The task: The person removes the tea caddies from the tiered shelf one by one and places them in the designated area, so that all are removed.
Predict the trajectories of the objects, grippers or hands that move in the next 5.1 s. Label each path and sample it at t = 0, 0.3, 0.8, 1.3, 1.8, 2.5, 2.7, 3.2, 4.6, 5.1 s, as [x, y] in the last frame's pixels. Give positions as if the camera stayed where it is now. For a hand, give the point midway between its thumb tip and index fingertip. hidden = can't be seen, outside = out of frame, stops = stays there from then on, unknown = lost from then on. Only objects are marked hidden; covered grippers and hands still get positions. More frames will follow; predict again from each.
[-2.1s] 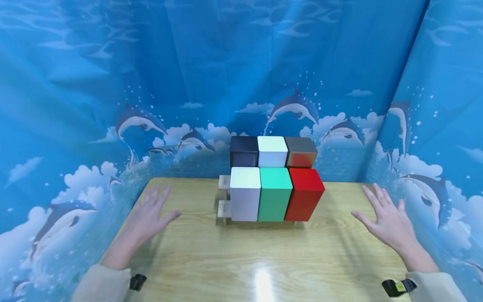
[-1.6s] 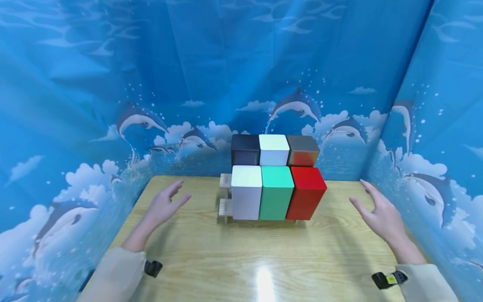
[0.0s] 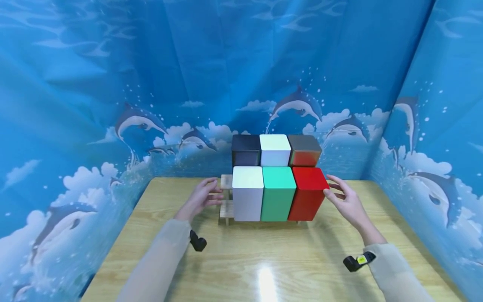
red tea caddy: [308, 194] [308, 194] [308, 194] [308, 193] [309, 196] [309, 204] [312, 209] [313, 222] [279, 236] [270, 236]
right hand: [326, 183] [324, 183] [322, 182] [320, 184] [323, 187] [325, 197] [327, 200] [325, 211] [288, 226] [279, 228]

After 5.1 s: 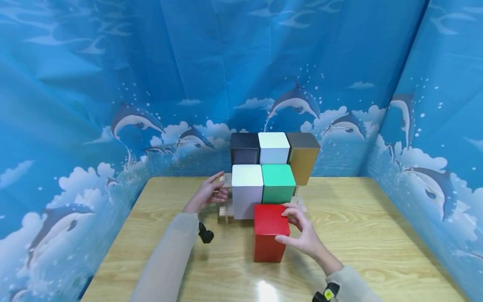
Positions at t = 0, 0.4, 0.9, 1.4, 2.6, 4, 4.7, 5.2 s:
red tea caddy: [270, 233] [260, 233] [248, 232] [236, 231] stops
right hand: [279, 225] [268, 226] [255, 225] [244, 224] [253, 222] [296, 186] [285, 179] [286, 186]

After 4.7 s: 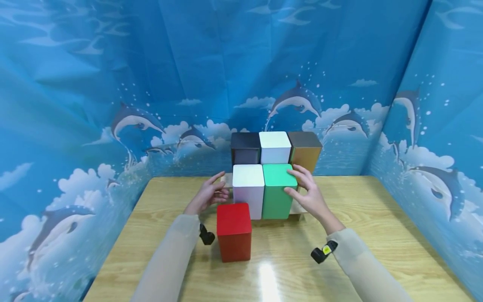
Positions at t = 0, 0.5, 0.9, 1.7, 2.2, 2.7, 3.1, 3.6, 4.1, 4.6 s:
green tea caddy: [279, 191] [280, 195] [281, 196] [283, 207] [283, 217] [276, 225] [274, 228] [270, 230] stops
right hand: [286, 179] [287, 187] [288, 192] [291, 202] [291, 213] [283, 219] [280, 222] [277, 223] stops

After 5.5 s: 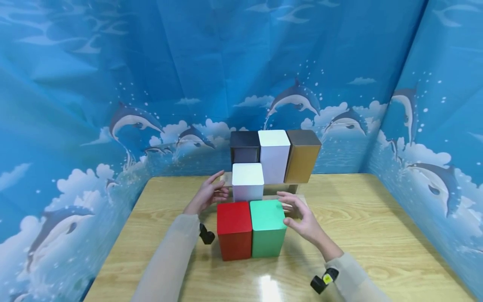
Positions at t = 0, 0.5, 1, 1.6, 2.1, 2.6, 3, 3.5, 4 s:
right hand: [280, 209] [278, 199] [271, 182] [261, 177] [258, 179] [257, 181] stops

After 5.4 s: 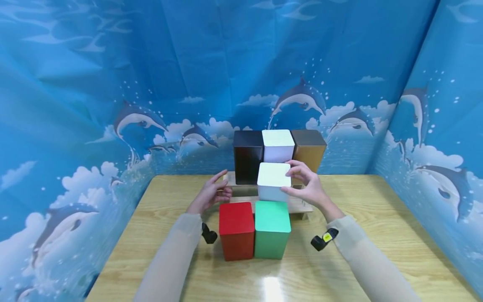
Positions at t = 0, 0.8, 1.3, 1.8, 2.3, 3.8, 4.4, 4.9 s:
white tea caddy: [273, 190] [294, 194] [306, 198] [312, 206] [312, 219] [307, 232] [306, 230] [304, 228]
right hand: [285, 182] [307, 185] [320, 190] [327, 198] [328, 210] [324, 229] [321, 226] [318, 222]

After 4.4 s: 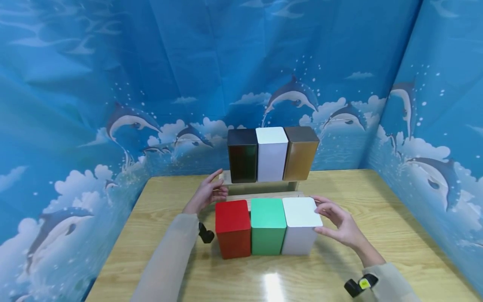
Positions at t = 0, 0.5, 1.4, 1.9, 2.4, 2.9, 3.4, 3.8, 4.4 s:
right hand: [315, 220] [313, 217] [314, 209] [317, 196] [320, 178] [324, 158] [319, 144] [312, 138] [304, 135]

